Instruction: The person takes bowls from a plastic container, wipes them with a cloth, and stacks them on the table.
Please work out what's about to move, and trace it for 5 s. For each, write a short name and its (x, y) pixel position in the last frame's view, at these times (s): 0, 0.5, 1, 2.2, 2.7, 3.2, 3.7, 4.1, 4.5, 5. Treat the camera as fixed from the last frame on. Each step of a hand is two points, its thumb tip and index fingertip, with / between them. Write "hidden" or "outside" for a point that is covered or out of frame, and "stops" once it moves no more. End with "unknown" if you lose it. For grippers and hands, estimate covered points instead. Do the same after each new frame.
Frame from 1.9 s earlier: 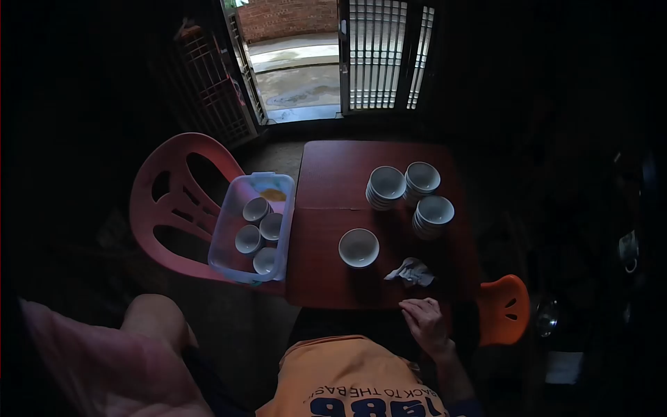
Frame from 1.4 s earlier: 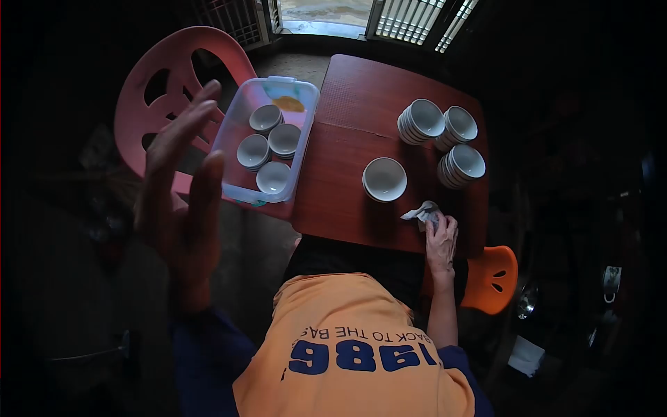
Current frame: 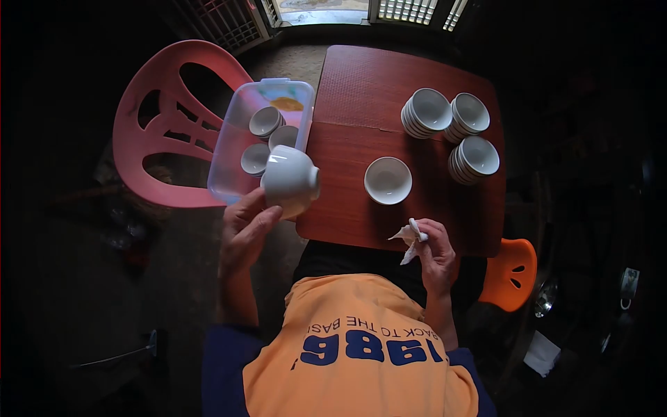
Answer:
white cloth: (410, 239) (420, 212) (422, 232) (406, 232) (404, 230) (401, 233) (416, 234) (407, 233) (403, 237) (404, 238)
white ceramic bowl: (290, 180) (409, 239) (408, 239) (399, 242) (400, 240) (401, 242) (402, 243) stops
left hand: (276, 207)/(287, 185) (404, 267)/(412, 255) (404, 266)/(410, 259) (404, 262)/(409, 252) (400, 268)/(403, 263) (400, 270)/(403, 264) (400, 266)/(407, 253) (403, 267)/(409, 257) (400, 271)/(404, 265) (398, 275)/(401, 268)
right hand: (417, 239)/(417, 227) (428, 231)/(413, 212) (423, 242)/(417, 221) (396, 258)/(399, 236) (398, 254)/(395, 233) (402, 252)/(396, 232) (419, 243)/(412, 222) (404, 258)/(406, 232) (404, 253)/(399, 234) (398, 253)/(395, 237)

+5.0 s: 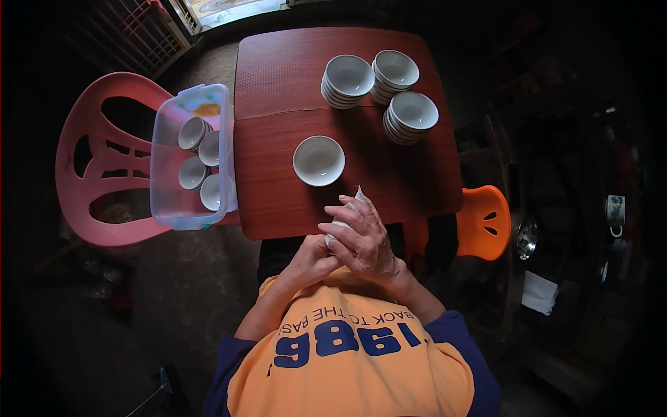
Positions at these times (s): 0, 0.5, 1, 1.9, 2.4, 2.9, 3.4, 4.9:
white cloth: (347, 217) (349, 212) (356, 200) (370, 219) (367, 219) (378, 216) (357, 225) (348, 220)
white ceramic bowl: (342, 229) (341, 226) (347, 222) (350, 226) (356, 230) (356, 222) (349, 234) (344, 234)
left hand: (350, 257)/(352, 249) (349, 253)/(349, 246) (346, 248)/(350, 232) (345, 248)/(349, 230) (353, 257)/(358, 243) (349, 258)/(355, 241) (350, 260)/(351, 247) (342, 248)/(346, 239)
right hand: (338, 236)/(331, 221) (335, 235)/(331, 222) (367, 193)/(343, 189) (367, 204)/(344, 197) (363, 204)/(344, 212) (372, 192)/(338, 197) (355, 210)/(338, 213) (341, 230)/(339, 217)

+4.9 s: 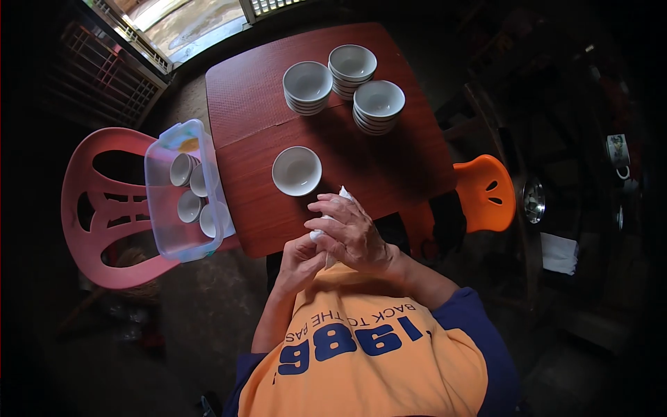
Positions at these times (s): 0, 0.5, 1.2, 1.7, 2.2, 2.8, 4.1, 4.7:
white cloth: (326, 224) (334, 232) (324, 224) (353, 207) (329, 228) (325, 226) (358, 217) (344, 217)
white ceramic bowl: (327, 238) (330, 242) (300, 218) (315, 230) (328, 252) (330, 248) (323, 219) (320, 198)
left hand: (330, 251)/(333, 242) (329, 258)/(335, 242) (287, 235)/(290, 211) (304, 241)/(308, 228) (316, 251)/(320, 244) (317, 242)/(325, 238) (286, 220)/(305, 201) (286, 205)/(297, 183)
right hand: (321, 235)/(317, 223) (328, 220)/(317, 220) (322, 239)/(314, 219) (351, 203)/(338, 187) (334, 220)/(336, 233) (333, 214)/(327, 230) (340, 181)/(324, 189) (357, 191)/(334, 195)

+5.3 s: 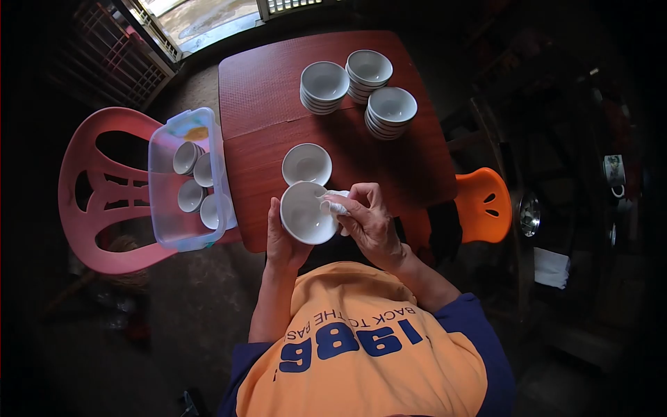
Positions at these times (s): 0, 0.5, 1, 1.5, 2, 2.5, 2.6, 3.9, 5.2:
white cloth: (337, 203) (315, 201) (313, 203) (310, 236) (314, 235) (301, 214) (302, 213) (303, 242) (313, 192)
white ceramic bowl: (310, 213) (306, 217) (304, 218) (308, 220) (309, 200) (303, 223) (300, 223) (302, 218) (306, 222)
left hand: (269, 200)/(305, 189) (292, 207)/(303, 185) (295, 212)/(302, 184) (285, 201)/(306, 189) (291, 216)/(294, 178) (274, 208)/(299, 197) (274, 207)/(298, 195) (276, 207)/(292, 189) (302, 227)/(302, 197)
right hand: (334, 223)/(329, 206) (326, 248)/(309, 225) (319, 247)/(308, 228) (318, 245)/(308, 235) (316, 240)/(306, 229) (302, 264)/(291, 237) (304, 258)/(296, 227) (310, 257)/(297, 245) (331, 218)/(312, 204)

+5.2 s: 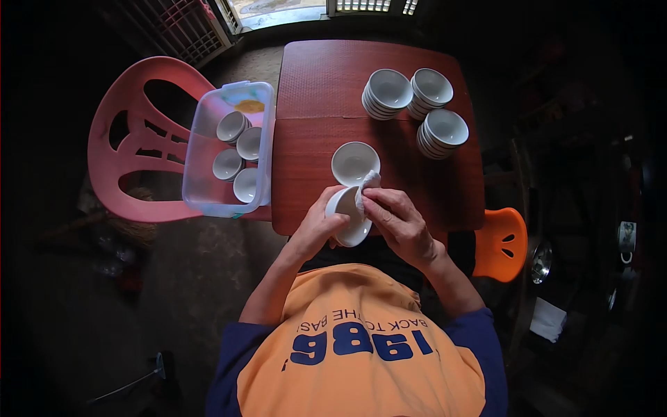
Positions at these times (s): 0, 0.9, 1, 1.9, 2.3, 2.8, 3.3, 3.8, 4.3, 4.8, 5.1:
white cloth: (367, 188) (439, 198) (449, 205) (421, 214) (416, 218) (403, 218) (384, 230) (306, 246) (317, 247) (324, 248) (337, 243)
white ceramic bowl: (348, 216) (349, 170) (350, 160) (356, 163) stops
white ceramic bowl: (230, 126) (230, 126) (230, 126) (230, 126) (230, 126) (232, 125) (217, 117) (304, 241) (319, 257) (323, 266) (320, 253)
left hand: (346, 219)/(348, 191) (330, 167)/(323, 186) (331, 158)/(325, 176) (341, 162)/(328, 178) (255, 137)/(252, 148) (233, 142)/(236, 140) (210, 133)/(216, 125) (299, 263)/(307, 238) (314, 276)/(322, 263) (311, 279)/(318, 265) (307, 275)/(315, 256)
right hand: (376, 216)/(365, 198) (443, 198)/(434, 189) (453, 204)/(447, 194) (426, 213)/(420, 207) (419, 216)/(415, 211) (406, 217)/(402, 212) (387, 232)/(383, 224) (311, 259)/(311, 232) (318, 262)/(314, 244) (325, 256)/(319, 240) (346, 234)/(326, 244)

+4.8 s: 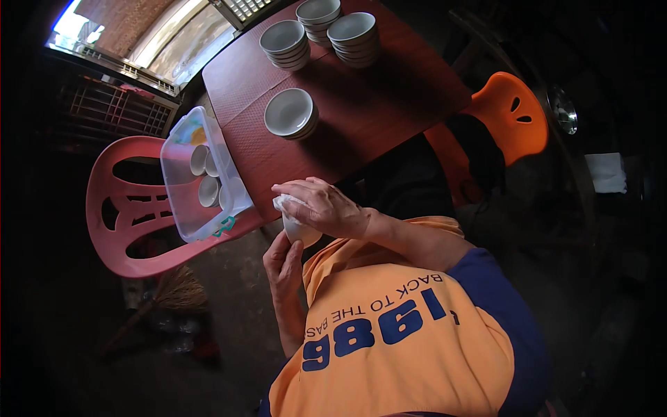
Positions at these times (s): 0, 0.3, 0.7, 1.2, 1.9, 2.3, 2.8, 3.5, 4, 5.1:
white cloth: (286, 202) (302, 193) (269, 215) (267, 213) (266, 229) (281, 233) (270, 207) (278, 193) (289, 210) (268, 205)
white ceramic bowl: (301, 224) (292, 212) (282, 212) (280, 219) (285, 214) (291, 225) (279, 218) (275, 216) (302, 229) (276, 217)
left hand: (296, 243)/(298, 226) (286, 240)/(286, 217) (280, 241)/(272, 211) (290, 244)/(285, 221) (288, 242)/(282, 222) (309, 251)/(308, 233) (289, 240)/(281, 217) (273, 234)/(266, 210) (302, 248)/(298, 229) (289, 241)/(280, 216)
right hand: (284, 208)/(282, 199) (298, 176)/(297, 202) (281, 241)/(264, 216) (279, 233)/(266, 216) (279, 245)/(263, 225) (285, 221)/(292, 216) (280, 225)/(266, 204) (288, 213)/(271, 182) (288, 209)/(289, 204) (282, 237)/(266, 216)

